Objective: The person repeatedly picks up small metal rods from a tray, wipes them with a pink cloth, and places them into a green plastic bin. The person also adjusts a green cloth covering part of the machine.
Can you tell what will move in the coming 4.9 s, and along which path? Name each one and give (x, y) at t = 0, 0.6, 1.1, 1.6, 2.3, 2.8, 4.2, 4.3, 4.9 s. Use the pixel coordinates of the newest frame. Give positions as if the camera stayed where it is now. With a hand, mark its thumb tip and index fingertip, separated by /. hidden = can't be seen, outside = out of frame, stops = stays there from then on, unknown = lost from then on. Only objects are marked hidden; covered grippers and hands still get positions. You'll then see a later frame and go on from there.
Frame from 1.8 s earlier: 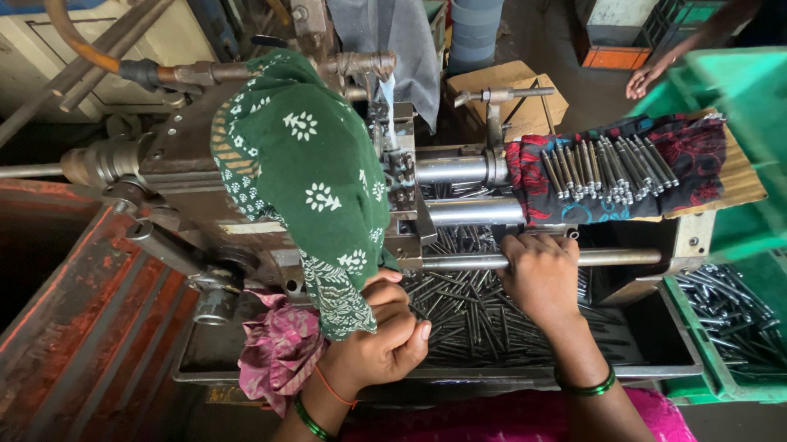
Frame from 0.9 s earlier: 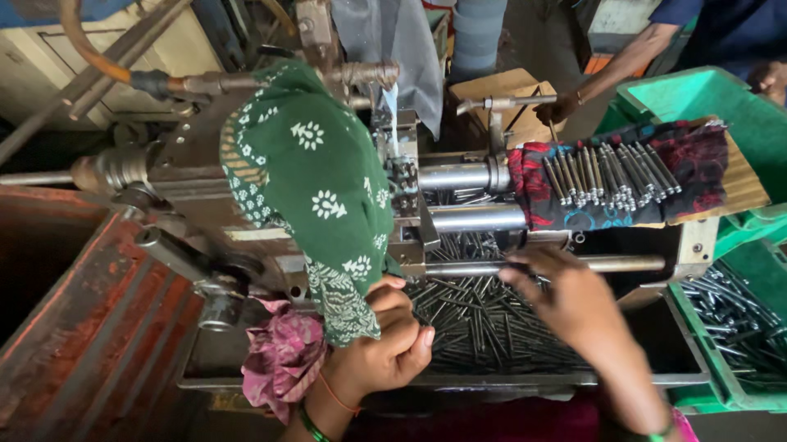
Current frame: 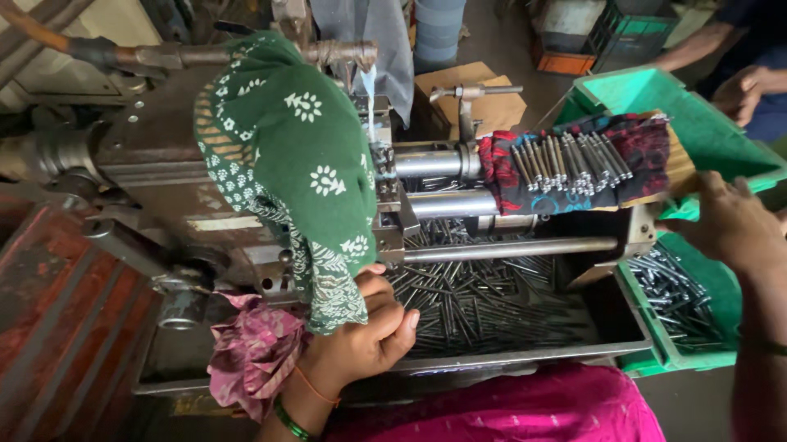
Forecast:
green plastic bin: (691, 145) (734, 170) (757, 267) (737, 255) (658, 247) stops
right hand: (662, 228)/(699, 189) (748, 212)/(761, 213) (783, 362)/(785, 346) (757, 328)/(769, 332) (439, 255)/(450, 215) (446, 232)/(456, 195) (447, 271)/(441, 238) (446, 272)/(442, 244) (460, 275)/(462, 272)

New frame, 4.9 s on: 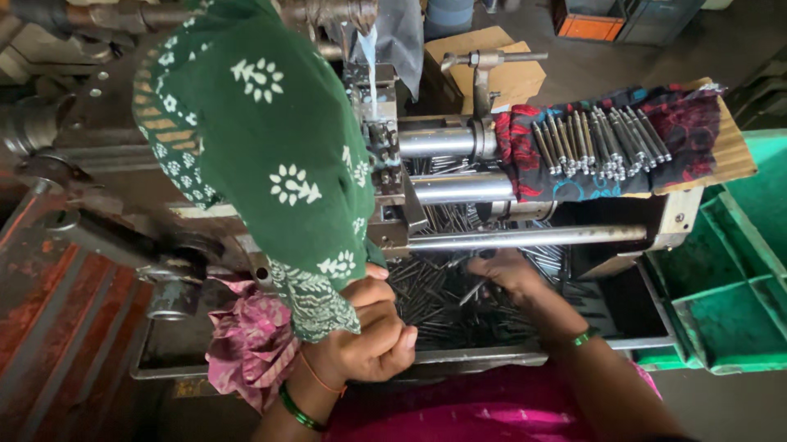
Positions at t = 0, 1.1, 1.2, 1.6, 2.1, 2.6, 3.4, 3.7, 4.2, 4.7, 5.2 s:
handful of metal rods: (480, 276) (623, 283) (704, 287) outside hidden hidden hidden hidden hidden hidden hidden
handful of metal rods: hidden hidden hidden hidden hidden hidden hidden hidden (489, 262) (528, 300) (722, 289)
left hand: (413, 323)/(382, 339) (413, 311)/(385, 331) (415, 311)/(388, 329) (415, 310)/(390, 326) (409, 312)/(384, 327) (405, 316)/(375, 333) (407, 320)/(384, 336) (406, 323)/(372, 340) (402, 318)/(371, 336) (407, 314)/(379, 332) (404, 310)/(378, 329)
right hand: (469, 266)/(471, 262) (627, 273)/(630, 247) (716, 258)/(720, 236) outside (482, 315)/(480, 249) (442, 308)/(409, 247) (449, 225)/(446, 198) (454, 243)/(450, 217) (477, 260)/(480, 252) (522, 274)/(522, 264) (759, 275)/(732, 233)

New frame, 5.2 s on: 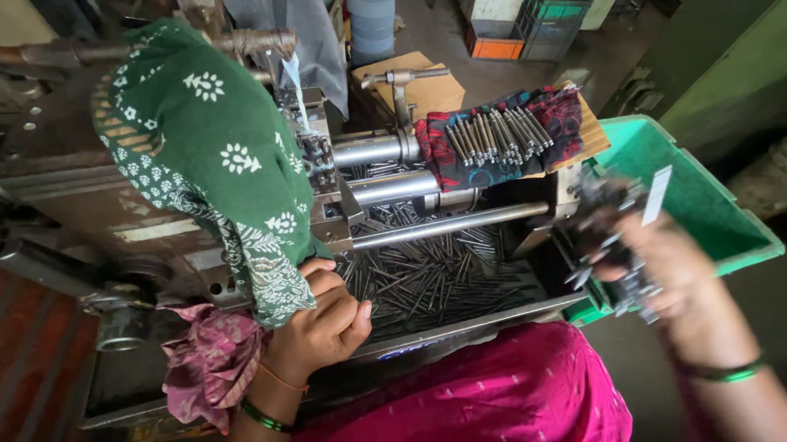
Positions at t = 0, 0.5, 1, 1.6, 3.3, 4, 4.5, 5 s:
handful of metal rods: (615, 243) (650, 203) hidden hidden hidden hidden hidden hidden
left hand: (366, 297)/(346, 319) (366, 301)/(343, 323) (365, 301)/(340, 323) (368, 298)/(344, 321) (342, 293)/(330, 320) (362, 288)/(337, 303) (370, 306)/(340, 324) (367, 294)/(345, 305)
right hand: (635, 227)/(613, 200) (639, 173)/(646, 171) (499, 118)/(507, 112) (500, 133)/(504, 123) (411, 207)/(415, 187) (373, 213)/(371, 190) (398, 248)/(391, 217) (427, 295)/(387, 250)

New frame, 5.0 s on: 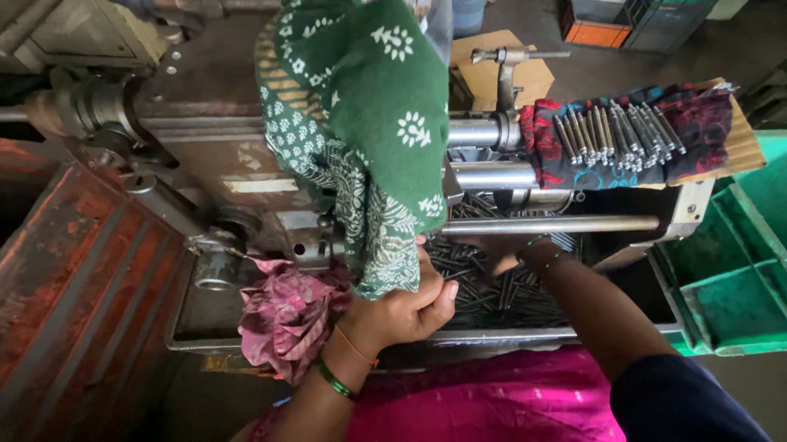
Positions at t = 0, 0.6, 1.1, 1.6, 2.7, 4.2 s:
handful of metal rods: hidden hidden hidden (524, 264) (754, 279) hidden
right hand: (485, 291)/(449, 237) (475, 271)/(467, 237) (476, 275)/(459, 241) (522, 237)/(519, 237) (781, 245)/(762, 232) (599, 113)/(610, 109)

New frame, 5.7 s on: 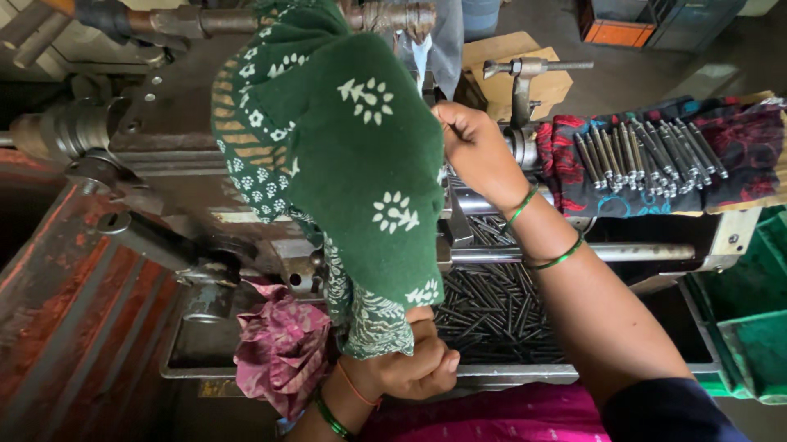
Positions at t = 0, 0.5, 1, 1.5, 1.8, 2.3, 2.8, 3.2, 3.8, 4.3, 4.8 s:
single metal rod: hidden hidden hidden (491, 126) (464, 122) (463, 122) hidden hidden hidden hidden hidden
left hand: (453, 348)/(418, 364) (458, 349)/(426, 361) (458, 344)/(455, 350) (456, 351)/(422, 365) (456, 350)/(424, 366) (453, 351)/(421, 365) (455, 350)/(423, 364) (452, 346)/(421, 359) (450, 341)/(417, 359) (458, 343)/(421, 363) (450, 341)/(415, 359)
right hand: (435, 128)/(425, 137) (429, 140)/(422, 131) (433, 138)/(433, 95) (507, 109)/(510, 118) (497, 114)/(481, 113) (483, 117)/(468, 115) (461, 119)/(424, 152) (474, 180)/(455, 166) (426, 347)/(393, 325) (469, 320)/(453, 291) (550, 360)/(505, 319)

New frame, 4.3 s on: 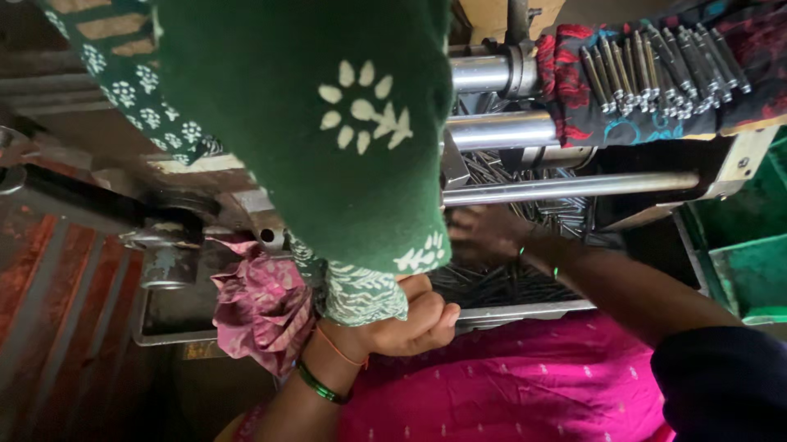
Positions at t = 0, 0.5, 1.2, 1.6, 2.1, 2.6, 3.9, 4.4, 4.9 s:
handful of metal rods: hidden hidden hidden hidden hidden hidden (539, 206) (564, 237) (711, 293)
left hand: (452, 297)/(411, 320) (443, 295)/(404, 317) (439, 294)/(454, 298) (436, 301)/(415, 312) (442, 304)/(449, 305) (444, 290)/(408, 311) (445, 294)/(421, 295) (443, 286)/(410, 308) (447, 283)/(416, 307)
right hand: (459, 263)/(442, 234) (541, 299)/(497, 261) (510, 273)/(484, 236) (495, 198)/(472, 161) (477, 216)/(467, 169) (475, 216)/(474, 173) (520, 172)/(523, 166) (573, 219)/(572, 218) (743, 264)/(745, 251)

